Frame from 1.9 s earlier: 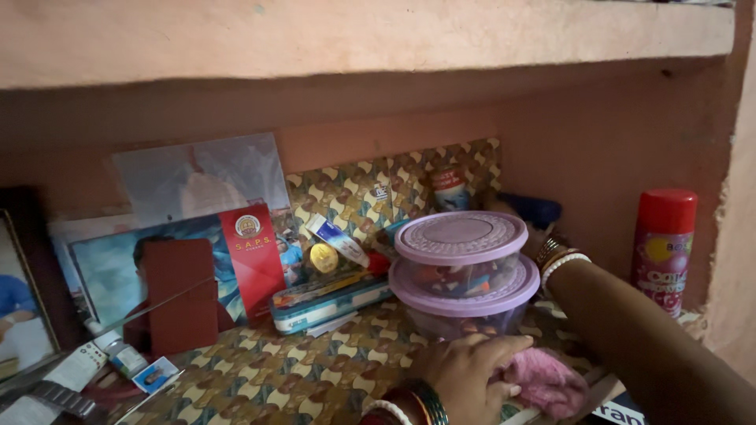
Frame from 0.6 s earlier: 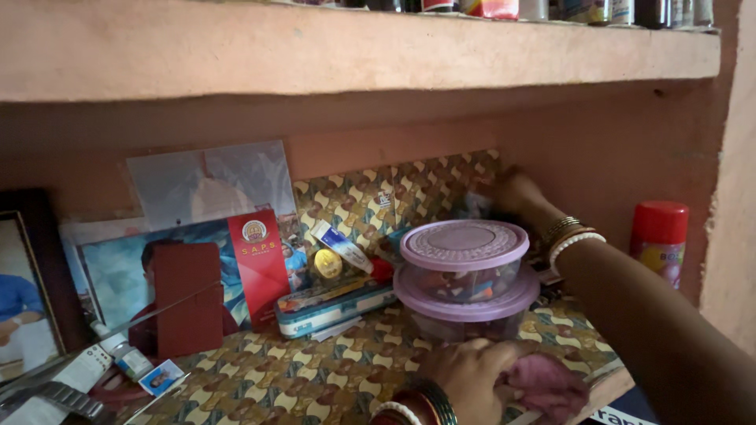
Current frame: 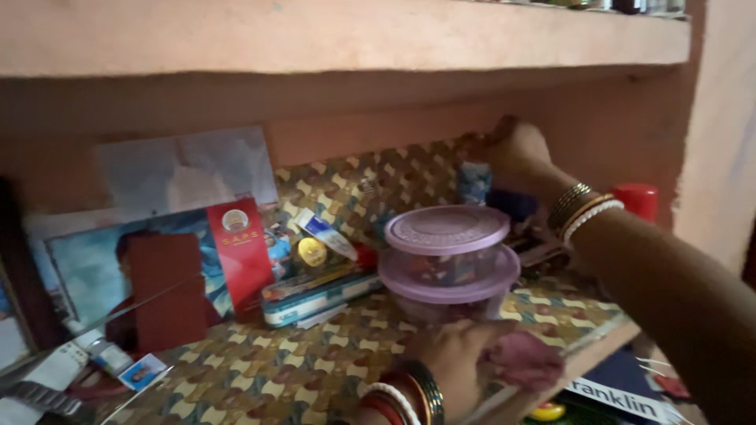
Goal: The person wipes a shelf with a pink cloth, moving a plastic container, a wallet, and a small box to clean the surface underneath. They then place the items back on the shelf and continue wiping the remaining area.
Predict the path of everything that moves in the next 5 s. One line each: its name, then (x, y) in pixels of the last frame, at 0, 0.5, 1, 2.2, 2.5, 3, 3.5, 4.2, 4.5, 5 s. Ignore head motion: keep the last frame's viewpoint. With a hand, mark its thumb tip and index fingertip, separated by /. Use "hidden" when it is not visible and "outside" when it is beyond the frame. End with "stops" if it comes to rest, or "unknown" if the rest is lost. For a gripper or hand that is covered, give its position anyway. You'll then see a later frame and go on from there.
pink spray can with red cap: (634, 207) (634, 207) (634, 207) (634, 207) (634, 207) (600, 239) (518, 213) (512, 208) (518, 213) (518, 213)
red and blue printed cylindrical tin: (475, 175) (545, 206) stops
left hand: (485, 366)/(508, 328) (486, 364)/(514, 327) (481, 363)/(510, 324) (487, 357)/(505, 323) (491, 365)/(509, 326) (489, 364)/(505, 323) (489, 367)/(506, 323) (494, 369)/(507, 324) (496, 364)/(506, 318) (521, 359)/(509, 321)
right hand: (468, 154)/(494, 145) (524, 166)/(561, 169) (533, 173)/(564, 173) (589, 181)/(634, 128) (612, 268)/(676, 232) (570, 247)/(595, 231) (499, 241)/(530, 219) (511, 240)/(515, 240) (513, 245)/(538, 255) (531, 397)/(519, 308)

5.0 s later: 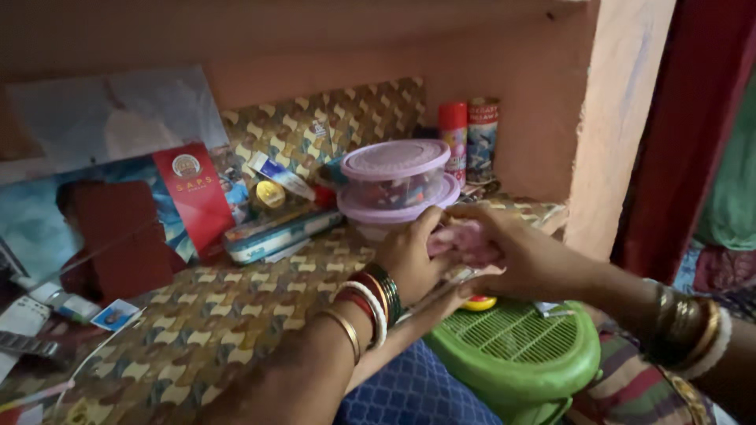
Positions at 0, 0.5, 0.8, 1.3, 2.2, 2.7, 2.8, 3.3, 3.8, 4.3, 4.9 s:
pink cloth: (463, 242) (545, 147) (506, 194) (483, 207) (529, 209) (488, 242) (528, 220) (498, 192) (538, 203) (528, 205) (473, 257)
left hand: (457, 252)/(447, 225) (467, 286)/(458, 254) (472, 300)/(463, 264) (472, 294)/(460, 255) (476, 316)/(463, 257) (479, 304)/(449, 243) (478, 305)/(449, 247) (476, 304)/(445, 252) (475, 303)/(446, 249) (474, 307)/(444, 252) (482, 314)/(459, 289)
right hand: (466, 277)/(455, 211) (545, 164)/(557, 160) (506, 208)/(493, 204) (492, 224)/(470, 219) (526, 230)/(501, 216) (507, 276)/(469, 254) (519, 234)/(481, 212) (499, 204)/(500, 199) (541, 213)/(550, 216) (518, 237)/(501, 219) (486, 293)/(459, 281)

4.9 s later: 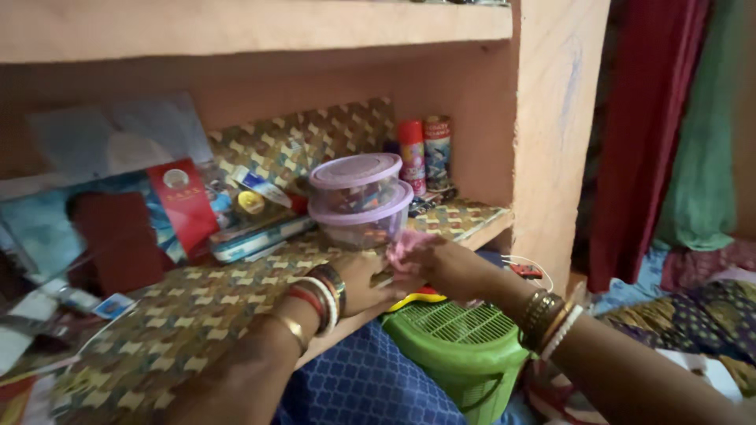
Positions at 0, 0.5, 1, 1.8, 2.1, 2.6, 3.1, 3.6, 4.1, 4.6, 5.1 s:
pink cloth: (409, 250) (440, 240) (307, 282) (214, 297) (227, 316) (363, 251) (330, 258) (331, 257) (331, 253) (338, 248) (262, 296)
left hand: (405, 292)/(396, 276) (237, 372)/(217, 306) (213, 354)/(197, 308) (201, 350)/(166, 297) (197, 339)/(167, 299) (204, 344)/(181, 343) (191, 338)/(181, 342) (248, 271)/(246, 263) (248, 259)/(243, 256) (212, 294)/(205, 298) outside/(68, 376)
right hand: (418, 279)/(398, 270) (466, 278)/(422, 255) (307, 298)/(296, 293) (212, 343)/(179, 337) (231, 355)/(210, 340) (370, 272)/(360, 254) (330, 275)/(318, 261) (339, 276)/(328, 255) (339, 275)/(322, 264) (350, 272)/(324, 259) (257, 323)/(241, 315)

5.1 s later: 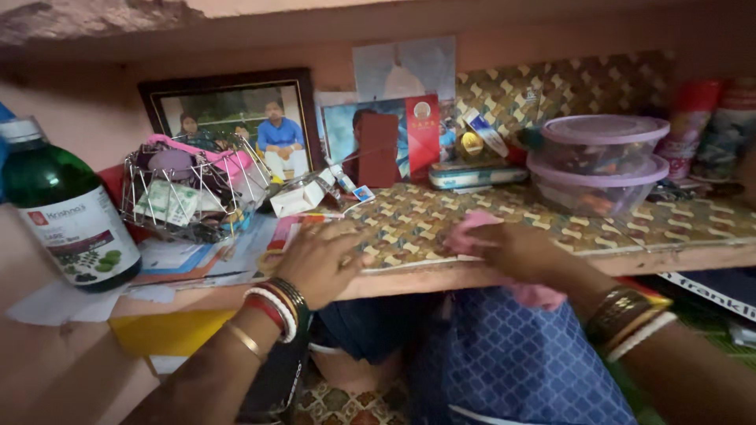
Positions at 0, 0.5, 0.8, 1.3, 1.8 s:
pink cloth: (482, 236) (500, 240) (435, 238) (393, 259) (707, 253)
left hand: (365, 259)/(371, 232) (354, 256)/(342, 213) (358, 253)/(344, 212) (357, 254)/(343, 212) (407, 281)/(392, 228)
right hand: (478, 252)/(464, 243) (487, 205)/(484, 194) (431, 246)/(426, 231) (393, 273)/(379, 251) (706, 257)/(718, 247)

